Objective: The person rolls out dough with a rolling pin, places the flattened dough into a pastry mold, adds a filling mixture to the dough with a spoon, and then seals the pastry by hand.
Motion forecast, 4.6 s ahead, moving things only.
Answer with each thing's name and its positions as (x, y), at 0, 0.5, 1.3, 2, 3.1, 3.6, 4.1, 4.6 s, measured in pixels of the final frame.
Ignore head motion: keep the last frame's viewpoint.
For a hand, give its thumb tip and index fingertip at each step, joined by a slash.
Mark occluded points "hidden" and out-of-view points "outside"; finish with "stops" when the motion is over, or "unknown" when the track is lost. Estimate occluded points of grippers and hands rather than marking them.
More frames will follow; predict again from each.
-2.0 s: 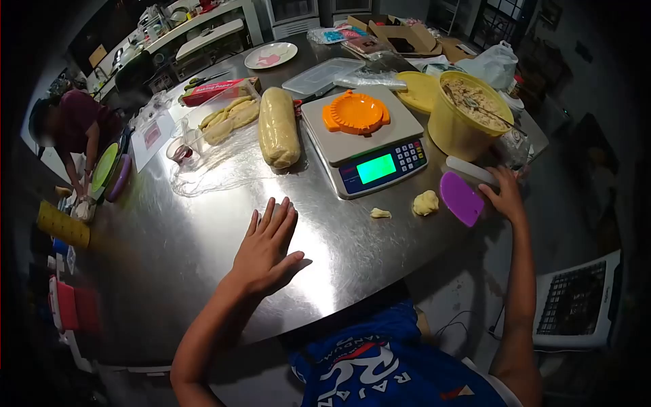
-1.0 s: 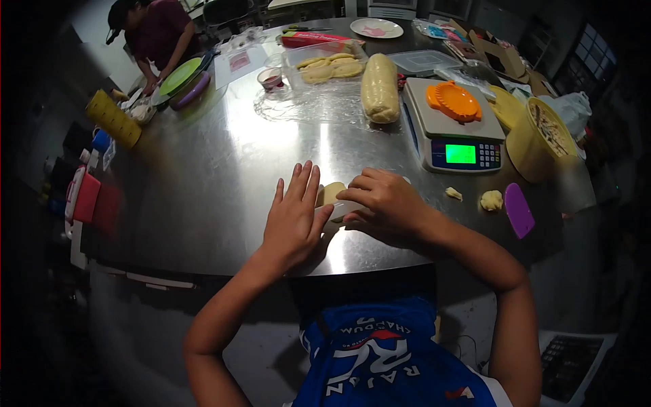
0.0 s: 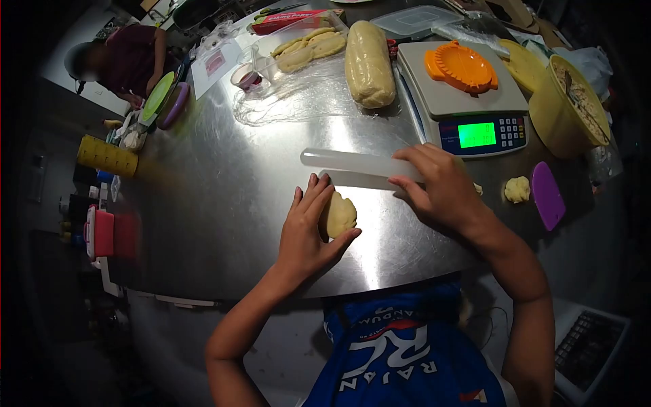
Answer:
white translucent rolling pin: (364, 164) (361, 178) (366, 166) (348, 216) (345, 223) (339, 243) (339, 180) (336, 186)
left hand: (357, 233)/(333, 189) (359, 216)/(348, 196) (380, 229)/(369, 176) (327, 198)/(309, 159) (323, 218)/(297, 182) (327, 260)/(297, 209) (306, 151)/(292, 131) (312, 161)/(285, 136)
right hand: (395, 177)/(403, 161) (391, 192)/(396, 172) (392, 179)/(400, 165) (355, 222)/(345, 170) (359, 234)/(367, 179) (386, 241)/(373, 221) (364, 179)/(356, 161) (341, 184)/(351, 134)

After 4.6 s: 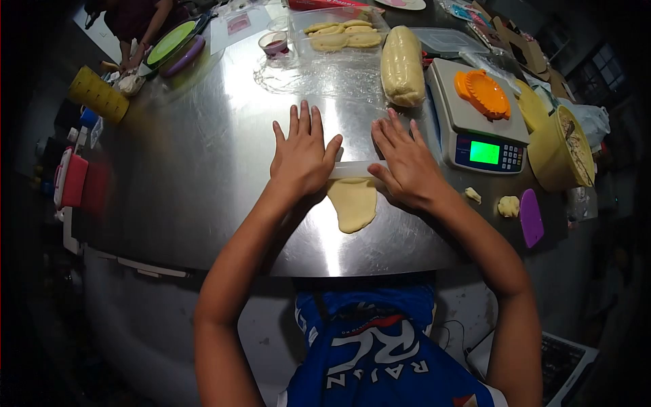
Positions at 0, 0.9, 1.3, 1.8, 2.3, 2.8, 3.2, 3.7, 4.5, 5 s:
white translucent rolling pin: (354, 169) (355, 163) (358, 209) (354, 202) (360, 201) (367, 228) (362, 170) (358, 182) (342, 207) (332, 222)
left hand: (336, 139)/(311, 109) (338, 127)/(312, 102) (333, 170)/(313, 139) (325, 161)/(308, 123) (335, 163)/(312, 130) (316, 182)/(311, 140) (333, 132)/(317, 111) (347, 146)/(338, 114) (340, 174)/(339, 133) (322, 220)/(306, 164)
right hand: (365, 166)/(379, 123) (374, 146)/(378, 132) (385, 189)/(395, 189) (378, 170)/(374, 134) (378, 174)/(388, 137) (401, 236)/(403, 213) (387, 178)/(393, 157) (365, 199)/(390, 154) (321, 296)/(370, 214) (330, 305)/(365, 230)

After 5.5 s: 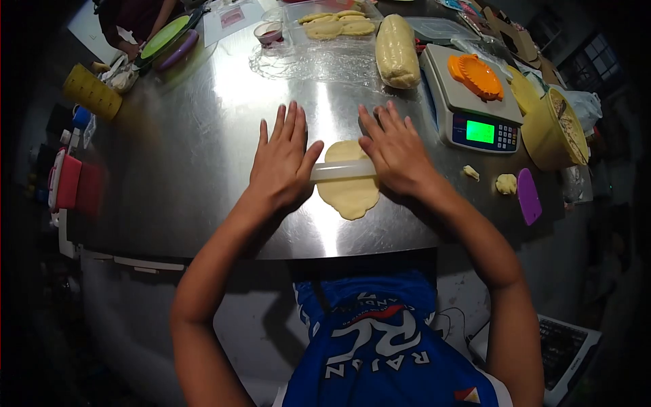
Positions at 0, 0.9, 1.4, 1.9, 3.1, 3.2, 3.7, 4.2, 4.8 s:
white translucent rolling pin: (344, 169) (350, 205) (455, 165) (469, 162) (349, 192) (341, 188) (331, 165) (349, 190) (355, 216)
flat round piece of dough: (348, 181) (352, 178) (356, 182) (365, 185) (344, 183) (344, 182) (340, 185) (344, 184) (345, 188)
left hand: (318, 143)/(299, 108) (312, 126)/(308, 105) (350, 156)/(343, 140) (363, 151)/(357, 152) (317, 186)/(291, 149) (310, 172)/(285, 138) (294, 128)/(267, 105) (335, 191)/(294, 150) (340, 226)/(294, 178)
right hand: (360, 141)/(367, 107) (388, 223)/(389, 199) (475, 200)/(478, 183) (482, 200)/(482, 184) (364, 179)/(346, 131) (356, 166)/(342, 124) (337, 123)/(331, 93) (371, 180)/(368, 135) (392, 224)/(388, 203)

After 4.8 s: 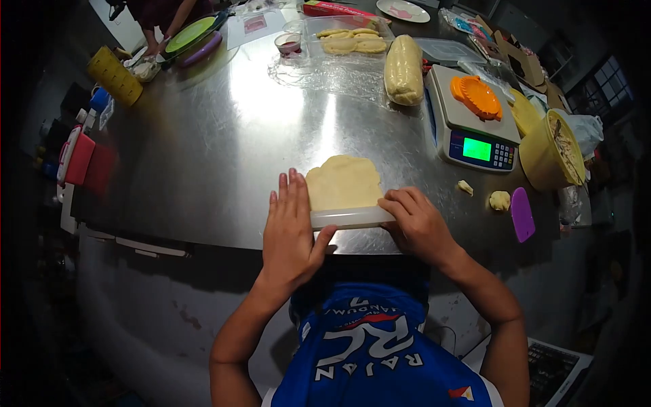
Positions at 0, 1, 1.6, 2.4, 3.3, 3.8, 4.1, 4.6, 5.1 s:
white translucent rolling pin: (351, 217) (345, 206) (362, 238) (533, 196) (537, 207) stops
flat round piece of dough: (344, 189) (343, 185) (350, 190) (350, 192) (406, 144) (478, 151) (450, 187) (517, 124) (493, 91)
left hand: (336, 223)/(299, 176) (317, 169)/(303, 134) (316, 164)/(312, 136) (344, 163)/(336, 158) (405, 119)/(395, 117) (410, 130)/(441, 163) (435, 164)/(437, 154) (512, 98)/(506, 103) (481, 68)/(474, 71)
right hand: (386, 228)/(383, 208) (367, 190)/(367, 146) (403, 240)/(409, 221) (542, 213)/(553, 208) (416, 164)/(411, 158) (471, 157)/(472, 148) (445, 229)/(454, 194) (521, 118)/(510, 112) (501, 85)/(497, 85)

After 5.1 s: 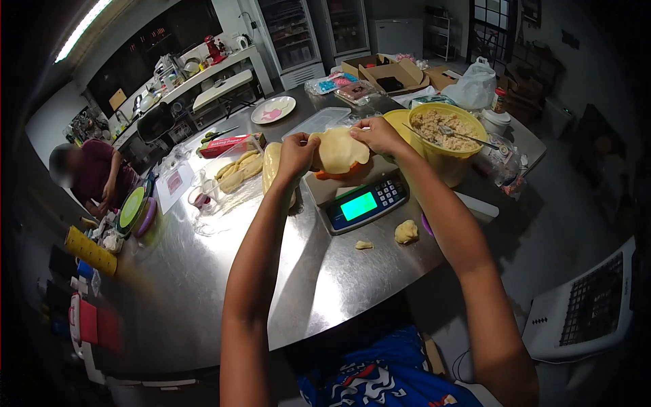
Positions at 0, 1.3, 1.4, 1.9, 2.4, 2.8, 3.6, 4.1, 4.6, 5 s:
white translucent rolling pin: (468, 201) (468, 201) (468, 201) (468, 201) (468, 201) (453, 191) (300, 302) (296, 281) (309, 300) (314, 312)
flat round piece of dough: (339, 150) (338, 157) (337, 158) (338, 155) (297, 288) (289, 301) (290, 301) stops
left hand: (320, 137)/(319, 143) (314, 150)/(309, 154) (314, 150)/(309, 154) (315, 145)/(310, 149) (267, 275)/(263, 275) (239, 292)/(235, 286) (268, 294)/(250, 270) (256, 259)/(238, 239) (289, 305)/(259, 277) (317, 347)/(270, 304)
right hand: (348, 134)/(349, 135) (348, 143)/(356, 142) (349, 144)/(357, 143) (350, 139)/(357, 139) (319, 269)/(323, 265) (453, 206)/(450, 190) (291, 304)/(279, 271) (278, 254)/(271, 230) (301, 303)/(297, 263) (328, 319)/(316, 295)

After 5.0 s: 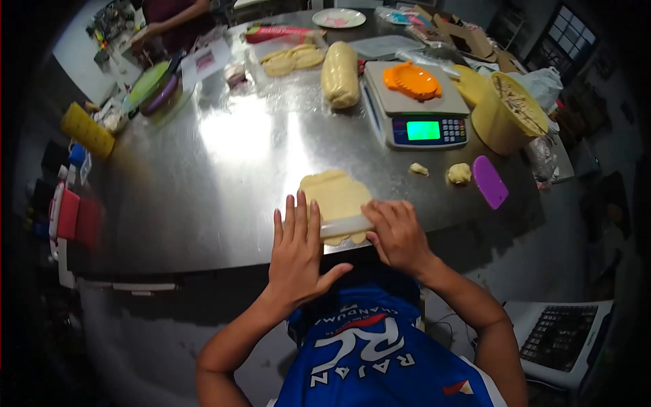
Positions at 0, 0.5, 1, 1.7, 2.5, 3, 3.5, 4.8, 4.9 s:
white translucent rolling pin: (344, 226) (494, 160) (495, 162) (502, 163) (507, 167) stops
flat round piece of dough: (336, 207) (339, 209) (336, 210) (360, 181) (422, 77) (413, 77) stops
left hand: (353, 266)/(311, 202) (330, 187)/(324, 163) (333, 178)/(324, 172) (362, 162)/(347, 155) (414, 51)/(406, 60) (398, 62)/(391, 62) (390, 60)/(383, 57) (409, 82)/(394, 64) (411, 81)/(393, 62)
right hand: (367, 237)/(365, 204) (516, 177)/(518, 166) (519, 163)/(528, 158) (501, 166)/(515, 154) (432, 68)/(428, 69) (420, 70)/(428, 68) (424, 72)/(429, 68) (410, 86)/(413, 67) (410, 86)/(413, 66)

